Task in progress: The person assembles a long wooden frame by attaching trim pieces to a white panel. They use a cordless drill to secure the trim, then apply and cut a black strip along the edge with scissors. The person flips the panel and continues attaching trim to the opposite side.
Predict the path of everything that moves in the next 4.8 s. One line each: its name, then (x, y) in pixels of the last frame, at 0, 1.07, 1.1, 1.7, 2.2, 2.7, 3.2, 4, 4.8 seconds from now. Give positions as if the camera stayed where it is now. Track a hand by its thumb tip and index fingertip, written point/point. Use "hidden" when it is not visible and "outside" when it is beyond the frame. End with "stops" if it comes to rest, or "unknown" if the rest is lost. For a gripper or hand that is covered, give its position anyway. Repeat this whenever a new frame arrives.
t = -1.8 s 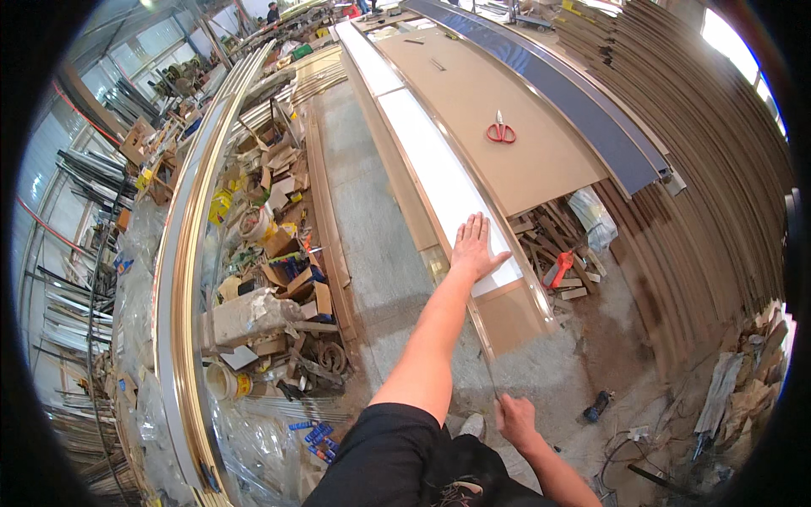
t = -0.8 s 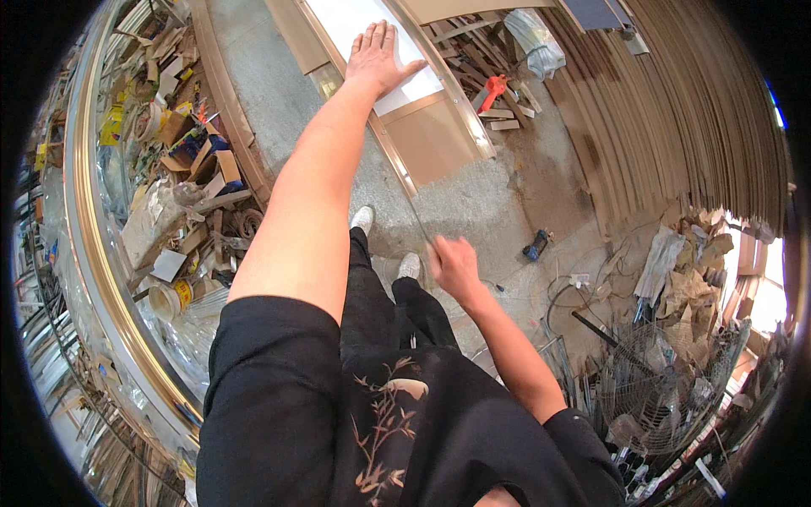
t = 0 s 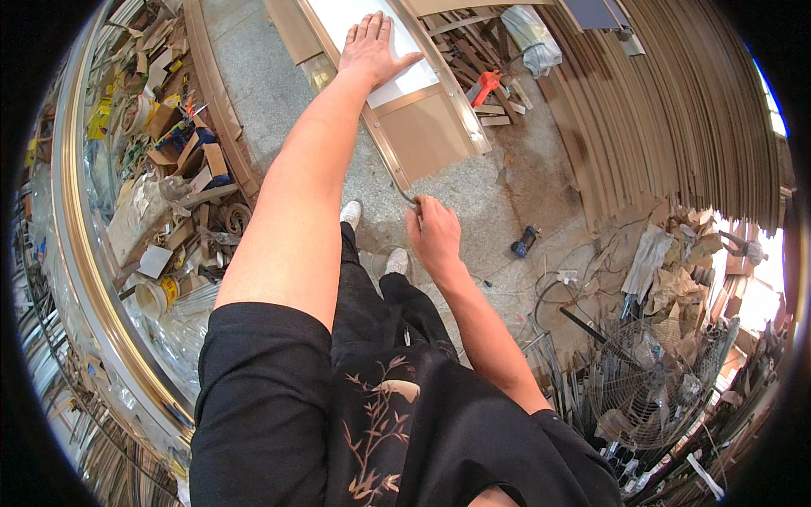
long black edge strip: (405, 195) (403, 191) (403, 193) (416, 197) (423, 200) (431, 165) (427, 144) (421, 148) (407, 147)
left hand: (418, 55)/(386, 14) (420, 55)/(386, 15) (419, 56)/(386, 16) (426, 64)/(392, 22) (365, 170)/(367, 170) (414, 194)/(429, 200) (413, 191)/(432, 197) (412, 195)/(429, 207) (410, 198)/(428, 211)
right hand: (409, 211)/(417, 207) (405, 204)/(411, 209) (405, 206)/(411, 210) (410, 202)/(417, 208) (411, 209)/(419, 212) (388, 143)/(407, 145) (373, 111)/(384, 112) (363, 95)/(377, 99) (344, 72)/(358, 76)

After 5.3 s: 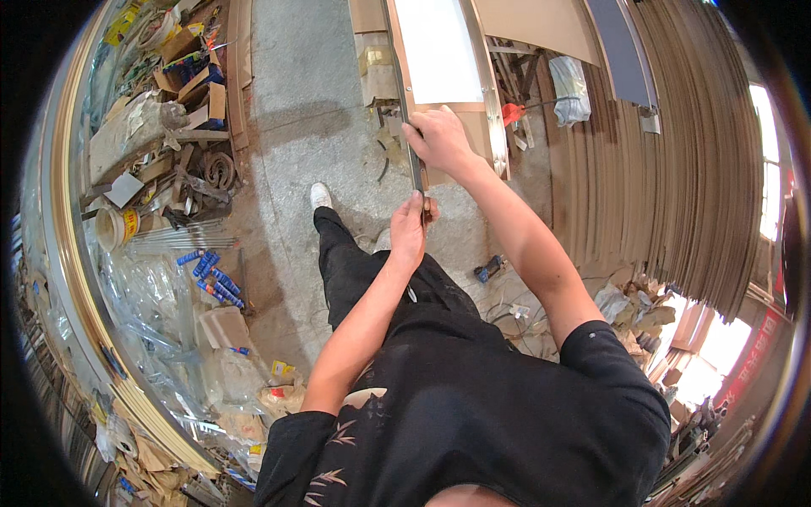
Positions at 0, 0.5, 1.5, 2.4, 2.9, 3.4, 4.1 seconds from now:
red-handled scissors: outside outside outside outside (480, 58) (433, 226) (328, 210)
long black edge strip: (416, 171) (411, 175) (338, 164) (378, 224) (378, 224) (387, 207) (405, 179)
left hand: (415, 193)/(428, 208) (412, 194)/(423, 207) (376, 178)/(383, 189) (273, 116)/(274, 134) (276, 57)/(276, 70) (424, 120)/(424, 121) (416, 213)/(431, 208)
right hand: (407, 127)/(417, 132) (406, 138)/(420, 142) (367, 139)/(374, 144) outside outside (435, 207)/(448, 220) (333, 192)/(344, 203)

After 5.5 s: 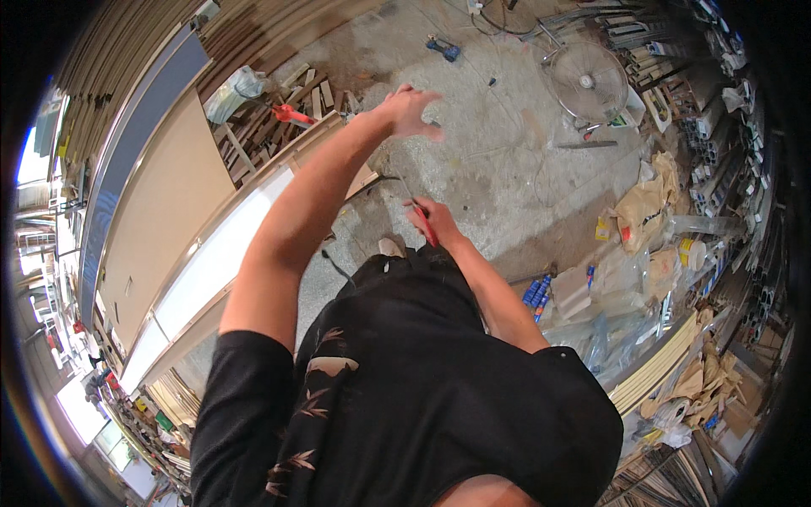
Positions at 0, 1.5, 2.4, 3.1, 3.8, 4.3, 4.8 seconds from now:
red-handled scissors: (423, 222) (237, 318) (134, 380) (121, 358) stops
long black edge strip: (380, 180) (380, 180) (380, 180) (380, 180) (133, 390) (134, 391) (142, 387)
left hand: (435, 131)/(434, 100) (216, 402)/(221, 400) (177, 414)/(179, 413) (153, 403)/(154, 402) (132, 389)/(130, 386) stops
right hand: (406, 215)/(406, 208) (250, 317)/(250, 309) (137, 376)/(135, 369) (123, 344)/(123, 341) (123, 338)/(123, 332) (138, 371)/(140, 375) (144, 379)/(151, 380)

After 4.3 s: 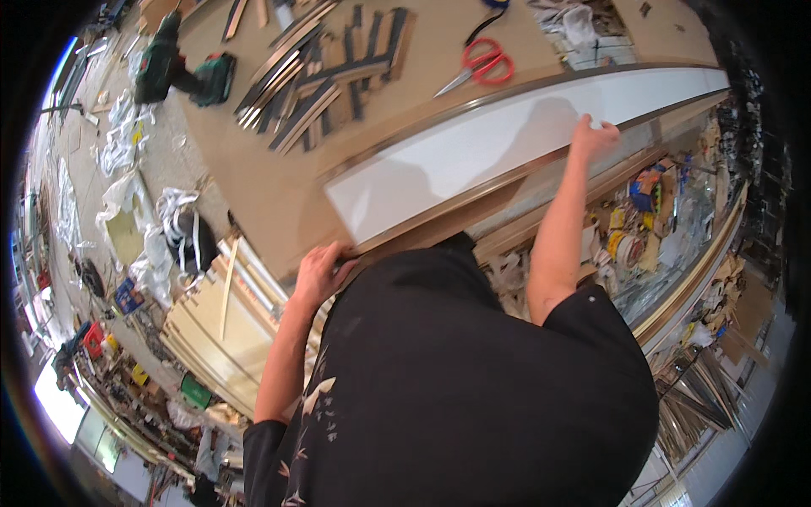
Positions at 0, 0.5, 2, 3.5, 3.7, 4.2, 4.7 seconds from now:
red-handled scissors: (479, 66) (479, 66) (479, 66) (470, 65) (466, 90) (413, 297) (393, 277)
long black edge strip: (355, 257) (403, 231) (421, 224) (361, 255) (363, 250) (375, 236) (370, 234)
left hand: (356, 262)/(349, 252) (362, 265)/(356, 261) (366, 254)/(363, 250) (352, 269)/(347, 258) (352, 258)/(347, 252) (363, 248)/(361, 241) (359, 247)/(360, 239)
right hand: (590, 115)/(603, 124) (576, 145)/(573, 156) (488, 188)/(480, 207) (489, 69)/(465, 48) (465, 91)/(465, 75) (401, 296)/(407, 278) (380, 273)/(390, 256)

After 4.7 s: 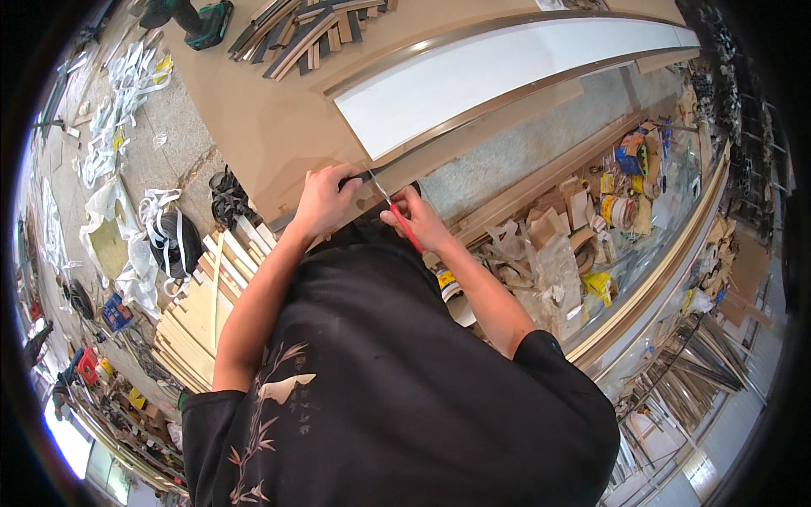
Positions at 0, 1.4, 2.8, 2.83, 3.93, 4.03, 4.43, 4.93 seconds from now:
long white panel with metal trim: (494, 70) (494, 70) (494, 70) (494, 70) (596, 33) (608, 38) (627, 34) (646, 37)
red-handled scissors: (398, 215) (385, 197) outside outside outside stops
short black strip offcut: hidden (119, 222) (171, 110) (171, 110) hidden hidden hidden hidden
left hand: (357, 183)/(357, 176) (130, 217)/(135, 210) (316, 143)/(307, 134) (325, 140)/(315, 131) (487, 114)/(481, 76) (505, 109)/(503, 73) (542, 73)/(545, 55) (524, 74)/(534, 54)
right hand: (383, 215)/(391, 199) (376, 206)/(373, 184) outside outside (581, 62)/(578, 72) (577, 63)/(575, 72) (584, 54)/(580, 62) (634, 46)/(642, 34)

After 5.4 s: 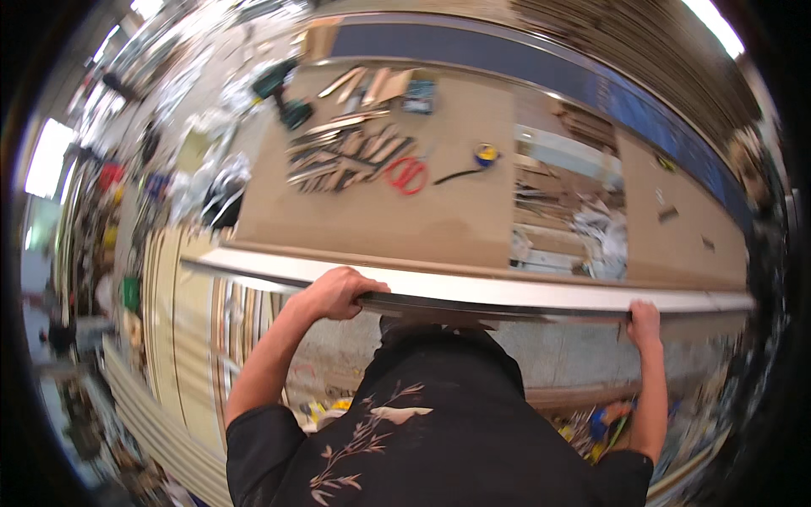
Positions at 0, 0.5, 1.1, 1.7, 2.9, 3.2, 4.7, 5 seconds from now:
long white panel with metal trim: (488, 294) (436, 299) (445, 263) (452, 289) (567, 326) (516, 394) (748, 353) (767, 368)
left hand: (360, 303)/(386, 289) (347, 278)/(322, 267) (368, 234)/(339, 226) (357, 279)/(326, 270) (460, 337)/(465, 338) (456, 430)/(456, 436) (697, 405)/(715, 372) unknown
right hand: (630, 317)/(633, 312) (603, 294)/(611, 280) (613, 266)/(621, 255) (624, 297)/(632, 287) (621, 332)/(610, 316) (629, 340)/(625, 337) unknown

